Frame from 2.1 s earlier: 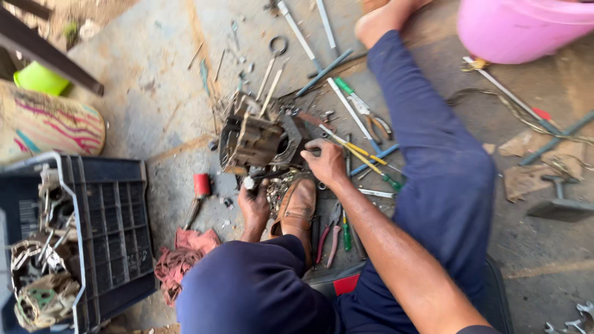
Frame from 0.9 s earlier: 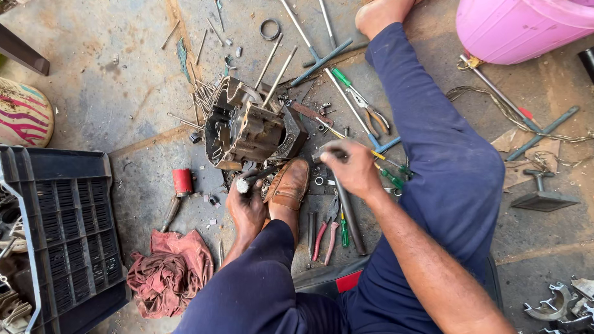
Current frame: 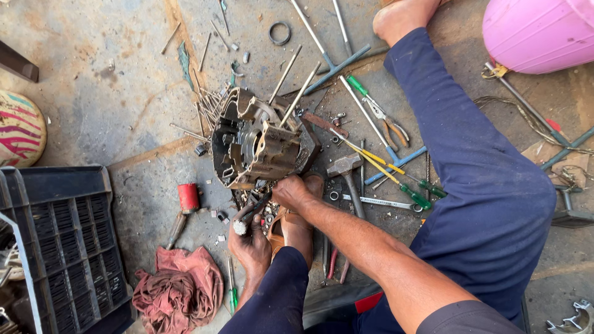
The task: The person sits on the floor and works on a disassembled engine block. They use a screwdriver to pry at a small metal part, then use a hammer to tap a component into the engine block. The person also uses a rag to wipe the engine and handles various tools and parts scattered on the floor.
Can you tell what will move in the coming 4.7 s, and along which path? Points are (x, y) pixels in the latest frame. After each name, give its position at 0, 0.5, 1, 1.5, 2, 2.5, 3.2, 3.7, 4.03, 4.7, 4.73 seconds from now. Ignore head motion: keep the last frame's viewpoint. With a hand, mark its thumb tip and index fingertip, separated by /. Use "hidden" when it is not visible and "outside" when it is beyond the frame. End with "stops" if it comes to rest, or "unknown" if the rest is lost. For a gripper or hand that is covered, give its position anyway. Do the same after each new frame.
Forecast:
steel chisel rod: (250, 213) (249, 213) (247, 214) (244, 213) (247, 209) (266, 198) (278, 183) (286, 191) (290, 189) (286, 196) (287, 195)
metal-handled hammer: (353, 190) (353, 190) (353, 190) (353, 190) (353, 190) (360, 197) (359, 196) (356, 193) (359, 195) (337, 213) (337, 210)
left hand: (256, 215)/(250, 208) (252, 216)/(246, 209) (252, 216)/(246, 209) (249, 216)/(243, 208) (252, 212)/(245, 205) (272, 200)/(267, 191) (287, 184)/(286, 174) (289, 193)/(292, 178) (294, 192)/(297, 179) (300, 197)/(300, 180) (301, 198)/(300, 180)
right hand: (283, 192)/(289, 196) (283, 190)/(286, 192) (299, 188)/(298, 190) (286, 188)/(286, 188) (303, 199)/(308, 196) (339, 180)/(350, 176) (350, 176)/(360, 169) (352, 206)/(366, 196) (349, 199)/(352, 197) (352, 243)/(339, 207) (353, 240)/(338, 204)

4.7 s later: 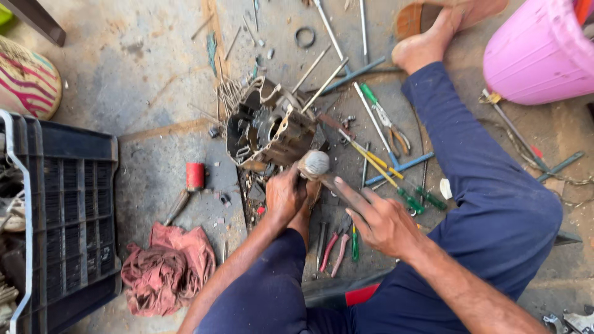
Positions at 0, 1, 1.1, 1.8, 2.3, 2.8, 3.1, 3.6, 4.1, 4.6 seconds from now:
steel chisel rod: (291, 174) (290, 172) (289, 172) (284, 177) (261, 207) (259, 206) (255, 195) (243, 243) stops
metal-handled hammer: (340, 186) (356, 191) (353, 204) (326, 194) (380, 185) (374, 186) (366, 185) (349, 197) stops
left hand: (302, 180)/(304, 164) (296, 178)/(296, 160) (300, 180)/(299, 162) (293, 187)/(296, 169) (263, 215)/(262, 200) (289, 191)/(282, 193) (271, 206)/(259, 211) (293, 182)/(284, 185) (285, 183)/(277, 175) (264, 200)/(257, 194)
right hand: (350, 215)/(342, 178) (360, 229)/(367, 191) (352, 227)/(356, 199) (338, 223)/(331, 189) (369, 192)/(381, 181) (369, 202)/(385, 175) (365, 197)/(382, 174) (363, 192)/(377, 169) (358, 193)/(367, 176) (327, 193)/(323, 185)

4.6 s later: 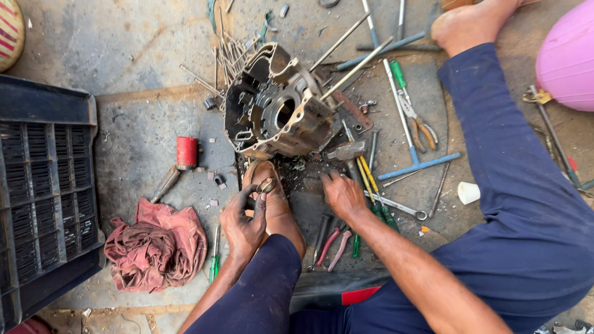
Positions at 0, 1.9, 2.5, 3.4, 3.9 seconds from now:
small round metal bearing: (267, 186) hidden (298, 236) (333, 169) (322, 190)
left hand: (261, 195)/(254, 187) (305, 221)/(299, 207) (302, 241)/(304, 228) (286, 222)/(286, 215) (281, 221)/(283, 213)
right hand: (329, 184)/(326, 175) outside (299, 256)/(309, 240) (326, 172)/(336, 170) (323, 200)/(326, 189)

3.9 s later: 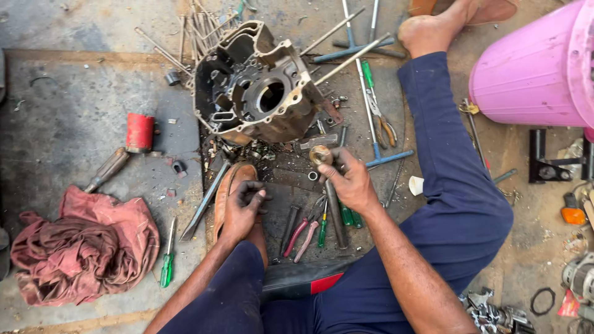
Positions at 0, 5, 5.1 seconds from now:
small round metal bearing: (321, 156) (480, 297) hidden
right hand: (323, 165)/(324, 155) (474, 298)/(478, 288) (496, 285)/(493, 274)

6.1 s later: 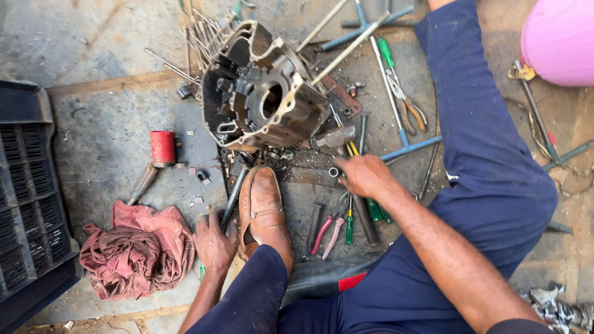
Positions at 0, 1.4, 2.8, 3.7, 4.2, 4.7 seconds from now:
engine crankcase half with long studs: (262, 88) (262, 88) (272, 111) (278, 103) (269, 102) (271, 100)
left hand: (235, 224)/(221, 210) (206, 239)/(199, 233) (231, 151)/(221, 134) (233, 145)/(213, 117) (210, 132)/(221, 124) (205, 137)/(220, 131)
right hand: (342, 181)/(339, 164) (324, 184)/(320, 167) (364, 166)/(337, 151) (350, 179)/(341, 152) (332, 189)/(326, 152) (330, 187)/(329, 151)

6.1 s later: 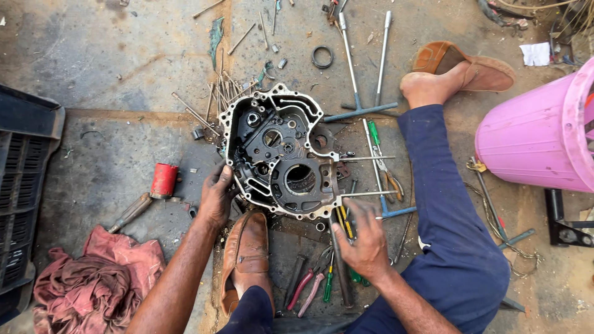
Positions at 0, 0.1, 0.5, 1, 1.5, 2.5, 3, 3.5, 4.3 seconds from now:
engine crankcase half with long studs: (278, 153) (278, 153) (274, 152) (275, 141) (278, 140) (276, 140) (275, 139) (282, 137) (282, 137)
left hand: (228, 167)/(234, 157) (227, 166)/(236, 160) (228, 171)/(236, 165) (237, 184)/(224, 172) (299, 205)/(286, 172) (293, 190)/(283, 173) (289, 185)/(283, 171) (205, 247)/(195, 238) (290, 207)/(291, 181)
right hand: (335, 225)/(348, 198) (349, 216)/(360, 196) (370, 199)/(367, 199) (385, 187)/(380, 185) (380, 187)/(375, 180) (389, 166)/(391, 174) (388, 170)/(389, 165) (402, 195)/(406, 190) (311, 272)/(312, 270)

